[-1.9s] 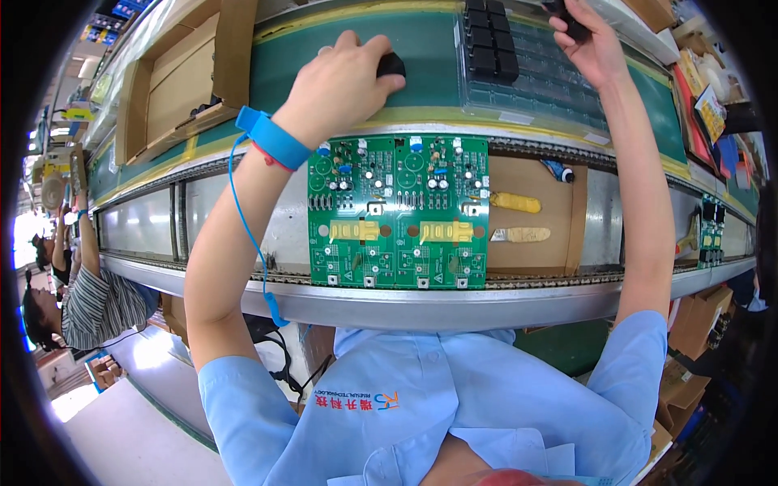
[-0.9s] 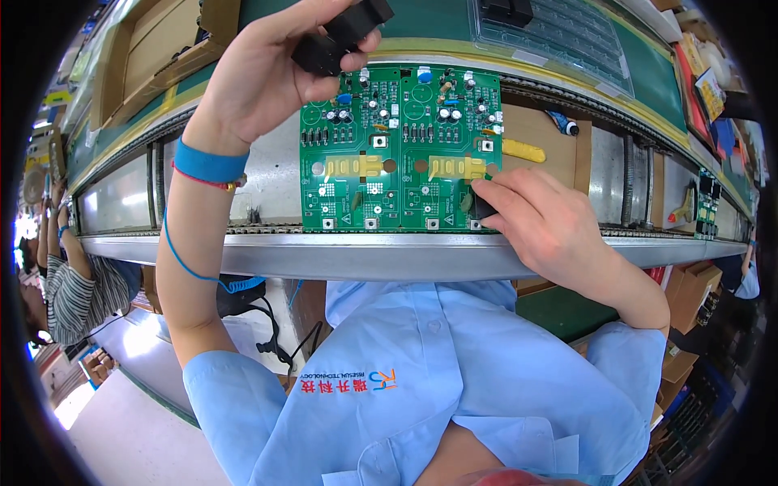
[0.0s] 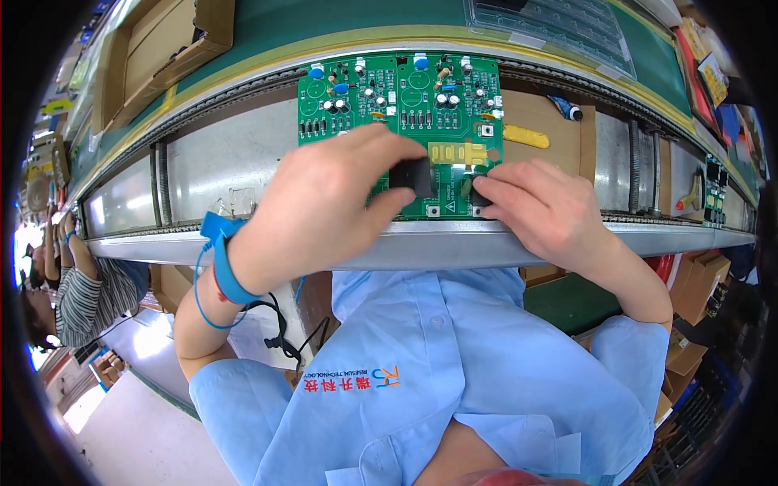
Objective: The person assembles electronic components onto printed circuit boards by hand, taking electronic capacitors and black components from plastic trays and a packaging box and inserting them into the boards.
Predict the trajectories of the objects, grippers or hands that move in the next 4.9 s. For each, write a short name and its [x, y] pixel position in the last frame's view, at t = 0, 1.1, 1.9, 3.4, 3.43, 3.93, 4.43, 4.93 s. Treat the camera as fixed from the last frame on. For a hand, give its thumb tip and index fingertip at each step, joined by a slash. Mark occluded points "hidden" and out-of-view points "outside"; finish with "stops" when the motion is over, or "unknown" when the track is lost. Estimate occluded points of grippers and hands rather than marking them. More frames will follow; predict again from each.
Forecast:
black cube relay: [412, 176] hidden [424, 189] stops
black cube relay: hidden [277, 150] [297, 178] [315, 194] stops
left hand: [398, 196]/[415, 151] [306, 161]/[326, 116] [289, 196]/[296, 145] [226, 19]/outside [227, 19]/outside outside [400, 2]/[410, 8] [311, 16]/[359, 23]
right hand: [493, 213]/[490, 185] [424, 200]/[380, 167] [409, 203]/[387, 176] [515, 156]/[502, 122] [514, 157]/[500, 123] [529, 135]/[512, 108] [492, 79]/[477, 10] [480, 12]/outside

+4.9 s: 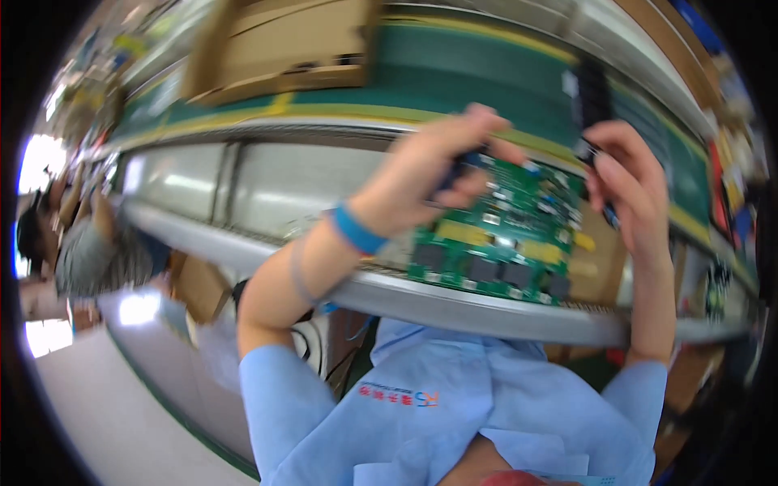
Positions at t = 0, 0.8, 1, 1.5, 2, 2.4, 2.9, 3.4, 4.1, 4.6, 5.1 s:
black cylindrical capacitor: [598, 182] [550, 196] [539, 192] [521, 198] stops
black cylindrical capacitor: hidden [451, 108] [468, 114] [500, 129] [564, 157] [575, 193] stops
black cylindrical capacitor: hidden [407, 144] [431, 145] [458, 158] [469, 153] [427, 127] [499, 167] [517, 168] [524, 175] [516, 179] hidden
black cylindrical capacitor: hidden [379, 173] [402, 176] [427, 186] [426, 189] [385, 187] [421, 244] [422, 258] [446, 160] [471, 154] [549, 142]
left hand: [478, 109]/[505, 128] [438, 93]/[466, 115] [450, 103]/[468, 120] [472, 112]/[472, 153] [445, 102]/[477, 122] [400, 96]/[435, 107] [434, 117]/[463, 139] [445, 120]/[466, 155] [413, 118]/[427, 106] [357, 114]/[390, 132] [328, 99]/[375, 152]
right hand: [595, 159]/[583, 138] [547, 208]/[543, 188] [546, 201]/[543, 182] [533, 213]/[529, 187] [541, 173]/[528, 145] [562, 188]/[551, 168] [561, 195]/[548, 174] [561, 181]/[536, 153] [476, 178]/[464, 158] [458, 189]/[450, 159] [427, 169]/[405, 129]

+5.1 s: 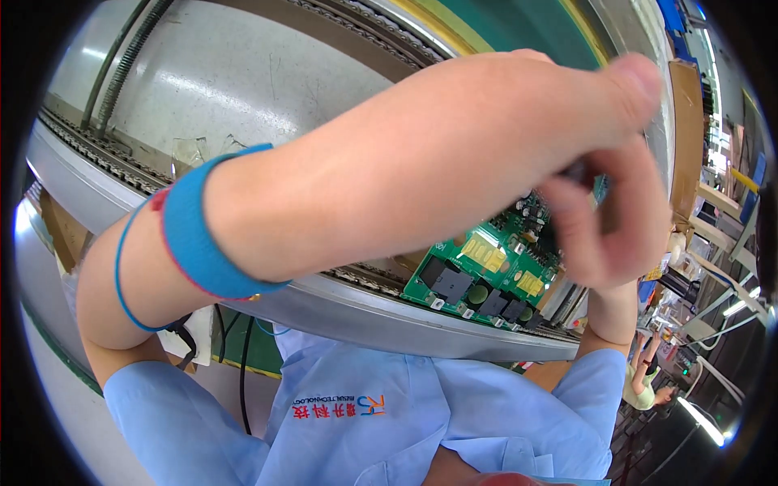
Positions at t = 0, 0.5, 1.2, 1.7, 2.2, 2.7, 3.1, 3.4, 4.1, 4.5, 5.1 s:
green circuit board: [492, 255] [492, 255] [492, 255] [492, 255] [492, 255] [553, 256] [585, 298] [595, 310] [609, 329] stops
black cylindrical capacitor: [576, 174] hidden hidden hidden [495, 154] [495, 154] [495, 154] [495, 154] [495, 154] hidden hidden
left hand: [602, 17]/[611, 195] [587, 30]/[551, 64] outside/[485, 23] outside/[432, 6] outside outside outside outside outside outside outside
right hand: [528, 177]/[552, 115] [547, 184]/[547, 152] [549, 189]/[547, 152] [542, 204]/[540, 150] [439, 282]/[420, 236] [473, 282]/[483, 270] [538, 299]/[544, 297] [559, 300]/[564, 300] [580, 316]/[584, 310] [586, 318]/[588, 312] [595, 318]/[597, 312]

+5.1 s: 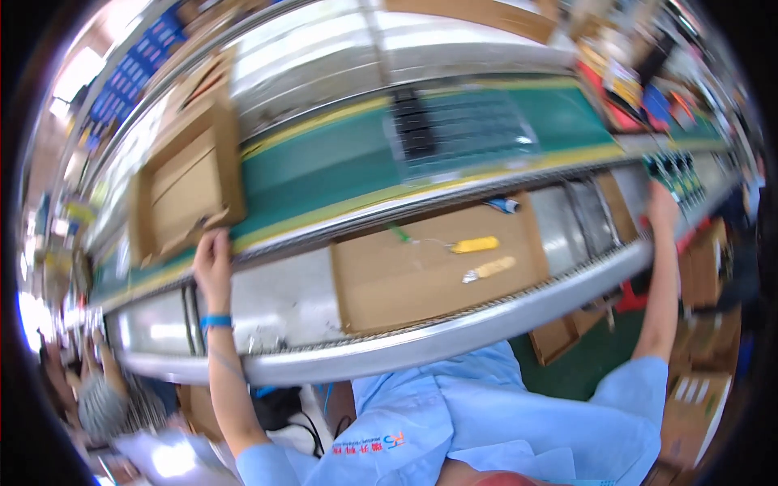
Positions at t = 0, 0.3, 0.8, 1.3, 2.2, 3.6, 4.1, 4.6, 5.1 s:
black cube relay: hidden hidden hidden hidden hidden [413, 145] [484, 81] [465, 86] [456, 93]
black cube relay: hidden hidden hidden hidden hidden [431, 140] [489, 96] [477, 103] [469, 110]
left hand: [221, 237]/[224, 235] [229, 233]/[231, 233] [233, 224]/[234, 224] [235, 223]/[236, 224] [234, 226]/[236, 226] [228, 235]/[231, 234] [226, 236]/[229, 235] [399, 144]/[396, 112] [403, 125]/[400, 99]
right hand: [653, 190]/[651, 182] [665, 182]/[663, 179] [601, 128]/[595, 135] unknown

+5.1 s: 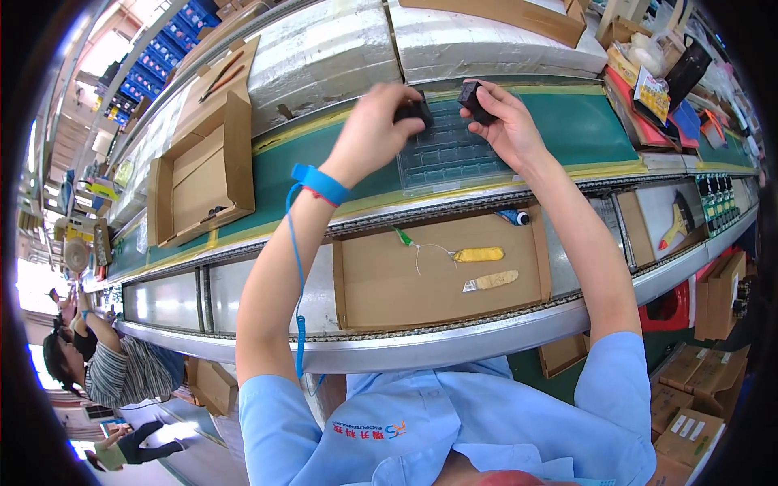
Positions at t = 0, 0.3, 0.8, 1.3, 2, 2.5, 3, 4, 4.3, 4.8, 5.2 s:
green circuit board: hidden hidden [153, 307] [153, 307] [153, 307] [153, 307] [175, 295] [292, 291] [357, 279] stops
black cube relay: [470, 94] [469, 93] [472, 95] [471, 96] [487, 94] [507, 85] [523, 85] [471, 136] [423, 275] [406, 311] [405, 315]
black cube relay: [483, 112] [482, 110] [484, 112] [484, 114] [497, 110] [516, 102] [533, 104] [489, 160] [451, 261] [442, 263] [436, 264]
black cube relay: [416, 113] [319, 141] [317, 162] [303, 164] [326, 169] [176, 237] [190, 273] [219, 328] [268, 290] [310, 281] [307, 292]
black cube relay: hidden hidden [308, 178] [300, 175] [226, 218] [180, 250] hidden hidden [257, 302] [302, 293] [297, 301]
left hand: [412, 125]/[411, 98] [329, 144]/[312, 128] [322, 173]/[301, 163] [315, 173]/[292, 168] [333, 187]/[329, 161] [163, 224]/[178, 208] [148, 310]/[153, 317] [230, 326]/[225, 321] [287, 302]/[282, 277] [317, 289]/[335, 265] [327, 305]/[334, 267]
right hand: [482, 89]/[468, 85] [480, 88]/[465, 81] [484, 89]/[466, 84] [483, 90]/[466, 86] [496, 87]/[479, 81] [518, 83]/[502, 77] [529, 84]/[520, 76] [483, 130]/[461, 109] [440, 285]/[418, 250] [429, 320]/[413, 305] [431, 323]/[414, 311]

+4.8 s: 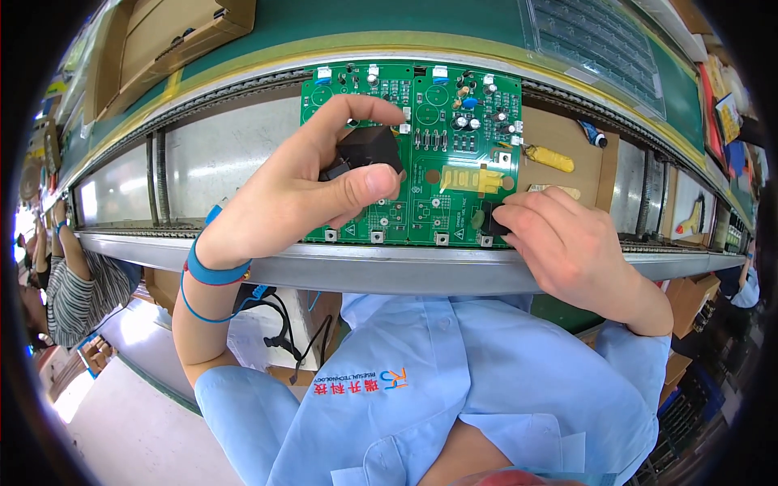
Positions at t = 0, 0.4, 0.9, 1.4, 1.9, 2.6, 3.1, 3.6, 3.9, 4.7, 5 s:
black cube relay: [594, 181] [580, 177] [564, 173] [605, 181] [564, 177] [391, 221] stops
black cube relay: [371, 151] [356, 171] [423, 206] [444, 214] [436, 218] stops
black cube relay: [340, 170] [323, 185] [328, 187] [333, 189] [338, 192] [272, 193] [317, 202] [326, 214] stops
left hand: [400, 171]/[405, 127] [405, 202]/[400, 131] [410, 236]/[431, 168] [415, 241]/[439, 195] [385, 225]/[392, 161] [284, 219]/[296, 147] [310, 225]/[313, 182] [307, 236]/[325, 191] [152, 49]/[149, 35] outside outside
right hand: [521, 238]/[510, 214] [521, 242]/[508, 222] [553, 197]/[540, 164] [590, 224]/[572, 162] [558, 208]/[537, 147] [420, 231]/[391, 206] [446, 232]/[421, 174] [507, 202]/[492, 161] [525, 197]/[514, 158] [527, 188]/[520, 150] [528, 184]/[515, 148]

